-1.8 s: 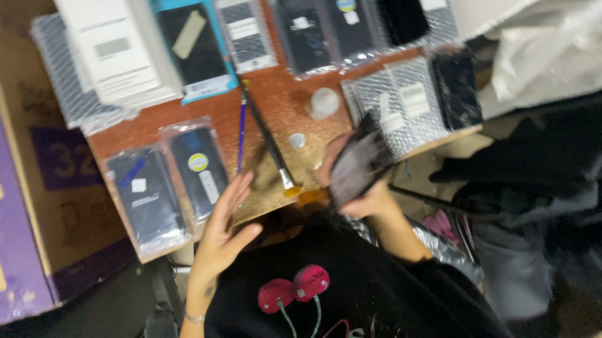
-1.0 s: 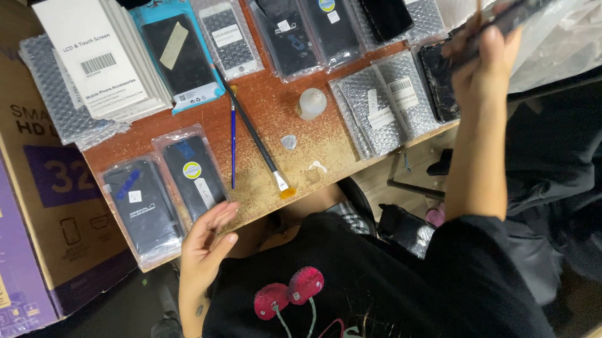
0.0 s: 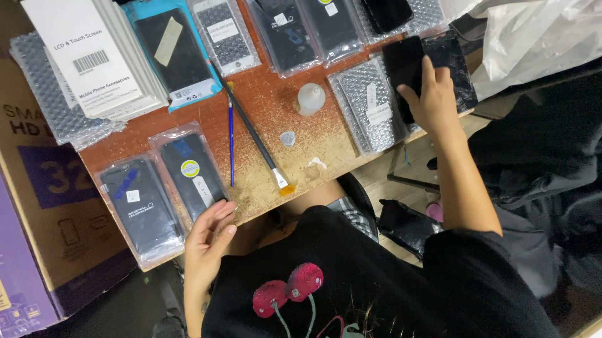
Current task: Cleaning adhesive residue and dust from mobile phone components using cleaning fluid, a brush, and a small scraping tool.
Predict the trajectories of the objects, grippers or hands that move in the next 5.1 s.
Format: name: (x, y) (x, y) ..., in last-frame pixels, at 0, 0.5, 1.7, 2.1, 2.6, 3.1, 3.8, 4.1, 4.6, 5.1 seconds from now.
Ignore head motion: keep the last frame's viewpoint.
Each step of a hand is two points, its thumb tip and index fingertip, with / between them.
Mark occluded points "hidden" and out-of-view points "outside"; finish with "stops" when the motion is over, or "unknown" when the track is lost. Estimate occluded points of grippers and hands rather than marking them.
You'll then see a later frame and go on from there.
black phone screen assembly: (405, 75) (405, 89) (412, 91) stops
blue screen package: (173, 52) (173, 52) (174, 51) (170, 51) (170, 55) (165, 20) stops
white phone screen in bubble wrap: (224, 34) (224, 34) (224, 34) (224, 34) (224, 34) (223, 28) (171, 57) (178, 55) stops
bubble wrap sleeve with Motorola label: (49, 92) (49, 92) (49, 92) (49, 92) (49, 92) (49, 92) (49, 92) (49, 92) (50, 86) (36, 120)
left hand: (232, 227)/(224, 202) (222, 238)/(209, 213) (183, 279)/(169, 256) (182, 283)/(169, 259) (183, 277)/(171, 257) (171, 284)/(162, 262) (143, 282)/(133, 260) (96, 212)/(76, 194) (84, 136)/(44, 126) (44, 163)/(10, 154)
right hand: (402, 88)/(427, 57) (402, 103)/(410, 77) (196, 100)/(180, 79) (193, 100)/(186, 86) (189, 102)/(189, 92) (213, 63)/(247, 6) (170, 56)/(183, 34) (270, 190)/(271, 181) (418, 180)/(417, 180) (390, 168)/(388, 172)

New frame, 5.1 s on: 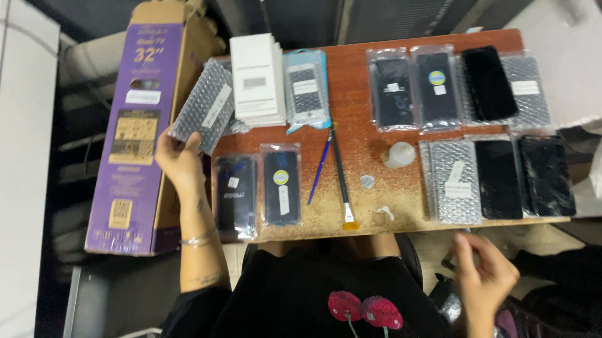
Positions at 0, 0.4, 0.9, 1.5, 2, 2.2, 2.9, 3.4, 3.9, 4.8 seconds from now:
bubble wrap sleeve with Motorola label: (205, 106) (198, 205) (293, 204) (292, 207) (216, 181) (247, 181) (251, 185) stops
cracked phone display panel: hidden hidden hidden hidden (363, 183) (368, 181) (364, 182) (302, 192) (258, 220) (186, 212)
black and silver phone frame: hidden hidden hidden hidden (363, 183) (368, 181) (364, 182) (304, 189) (258, 218) (186, 210)
left hand: (197, 135)/(183, 122) (149, 225)/(133, 221) (251, 199)/(259, 191) (234, 197)/(236, 196) (162, 201)/(167, 203) (200, 189)/(193, 186) (223, 194)/(199, 180) (294, 230)/(286, 185) (263, 225)/(256, 212) (191, 222)/(200, 220)
right hand: (460, 235)/(457, 239) (304, 224)/(291, 187) (317, 214)/(320, 205) (332, 216)/(334, 209) (398, 200)/(399, 188) (410, 198)/(408, 186) (405, 199)/(407, 183) (343, 220)/(350, 210) (335, 221)/(327, 194) (312, 198)/(311, 191)

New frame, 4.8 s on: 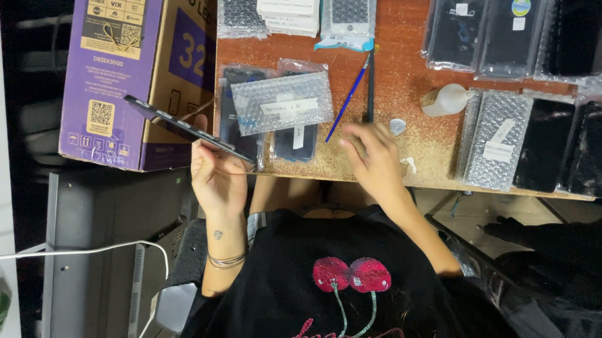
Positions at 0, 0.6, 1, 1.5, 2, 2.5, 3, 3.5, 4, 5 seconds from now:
cracked phone display panel: (188, 131) (206, 140) (247, 135) (281, 122) (299, 101) (279, 105) (292, 114) (311, 124) (343, 148) (345, 144)
black and silver phone frame: (188, 129) (207, 139) (249, 136) (283, 122) (299, 101) (279, 105) (292, 114) (311, 124) (343, 148) (345, 142)
small metal scraping pick: (397, 126) (397, 126) (397, 126) (398, 124) (397, 130) (353, 160) (351, 156) (363, 151) (386, 129) (389, 108)
left hand: (195, 144)/(206, 144) (201, 149)/(210, 133) (226, 141)/(247, 143) (265, 130)/(283, 126) (257, 109)/(321, 92) (230, 138)/(321, 112) (243, 156)/(340, 124) (266, 157)/(342, 125) (300, 161)/(364, 149) (312, 146)/(342, 125)
right hand: (342, 137)/(343, 128) (330, 123)/(343, 102) (373, 133)/(388, 131) (392, 133)/(409, 123) (391, 132)/(405, 125) (364, 167)/(370, 153) (359, 161)/(360, 154) (371, 149)/(367, 142) (393, 116)/(394, 107) (396, 113)/(404, 101)

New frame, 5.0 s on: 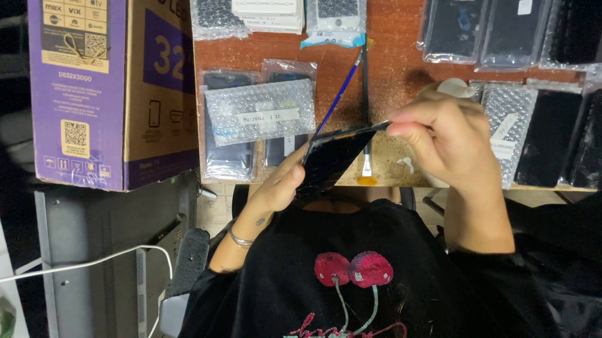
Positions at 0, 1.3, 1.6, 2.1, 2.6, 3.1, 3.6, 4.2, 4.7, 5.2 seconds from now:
cracked phone display panel: (336, 160) (334, 140) (329, 122) (334, 114) (360, 105) (375, 74) (372, 84) (376, 91) (380, 100) (380, 100)
black and silver phone frame: (336, 158) (326, 138) (321, 127) (317, 112) (302, 116) (275, 113) (257, 113) (250, 126) (237, 140) (236, 148)
small metal scraping pick: (382, 125) (357, 91) (347, 78) (333, 62) (333, 62) (333, 62) (333, 62) (333, 62) (333, 62) (329, 65)
left hand: (300, 167)/(332, 136) (302, 118)/(336, 116) (295, 105)/(306, 109) (297, 107)/(299, 110) (278, 113)/(320, 112) (246, 114)/(296, 104) (230, 130)/(274, 104) (242, 152)/(262, 115) (262, 190)/(259, 131) (258, 214)/(257, 133)
right hand: (390, 130)/(398, 117) (359, 99)/(362, 88) (341, 86)/(346, 76) (358, 74)/(354, 68) (412, 73)/(414, 63) (389, 107)/(392, 103) (368, 126)/(368, 124) (356, 123)/(364, 117) (341, 70)/(343, 55) (343, 70)/(344, 53)

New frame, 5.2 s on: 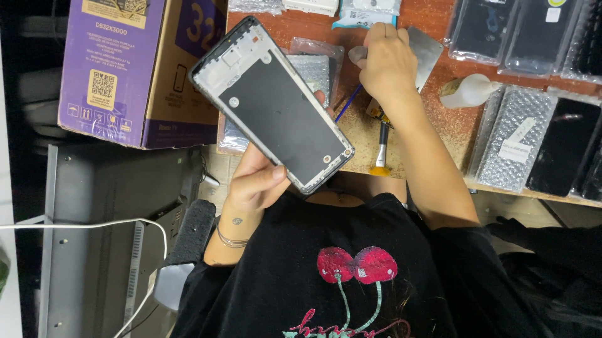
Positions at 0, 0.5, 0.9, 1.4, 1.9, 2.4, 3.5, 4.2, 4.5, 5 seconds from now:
black and silver phone frame: (272, 105) (261, 94) (314, 94) (346, 158) (307, 141) (300, 160) (280, 157) (290, 130) (281, 159) (303, 170)
small metal scraping pick: (357, 54) (340, 68) (374, 122) (390, 135) (359, 152) (380, 161) (386, 156) (459, 128) (482, 148) (492, 173)
left hand: (286, 170)/(291, 96) (229, 128)/(285, 82) (291, 150)/(312, 111) (341, 164)/(369, 127) (292, 182)/(331, 107) (272, 214)/(326, 122) (279, 170)/(251, 115) (332, 152)/(332, 85) (325, 170)/(320, 108) (339, 189)/(338, 120)
right hand: (369, 63)/(372, 46) (347, 69)/(349, 70) (384, 119)/(382, 115) (398, 130)/(388, 122) (359, 160)/(365, 160) (377, 161)/(381, 170) (379, 170)/(382, 170) (433, 163)/(445, 149) (467, 181)/(467, 174) (477, 195)/(470, 194)

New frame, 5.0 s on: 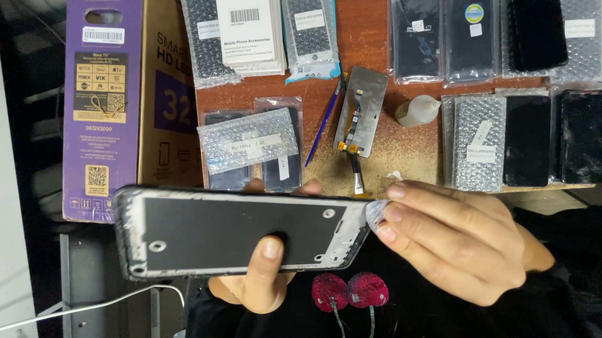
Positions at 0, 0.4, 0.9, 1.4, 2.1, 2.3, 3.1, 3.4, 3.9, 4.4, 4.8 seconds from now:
black and silver phone frame: (240, 233) (266, 238) (259, 246) (276, 234) (283, 220) (278, 220) (286, 211) (287, 208) (290, 202) (295, 187) (296, 186)
small metal scraping pick: (375, 214) (413, 236) (380, 197) (369, 188) (365, 185) (373, 185) (374, 192) (376, 191) (362, 179) (346, 169) (364, 175)
left hand: (275, 242)/(265, 184) (293, 255)/(295, 202) (303, 239)/(325, 211) (324, 235)/(351, 199) (323, 218)/(341, 184) (319, 220)/(329, 184) (328, 221)/(348, 189) (323, 211)/(337, 182) (326, 207)/(339, 171) (322, 200)/(311, 178) (319, 199)/(302, 175)
right hand: (392, 225)/(385, 226) (432, 256)/(429, 240) (384, 202)/(392, 182) (377, 191)/(383, 177) (375, 186)/(381, 174) (380, 184)/(385, 172) (384, 192)/(389, 178) (385, 191)/(390, 179) (371, 178)/(378, 168) (354, 168)/(360, 159) (372, 173)/(379, 165)

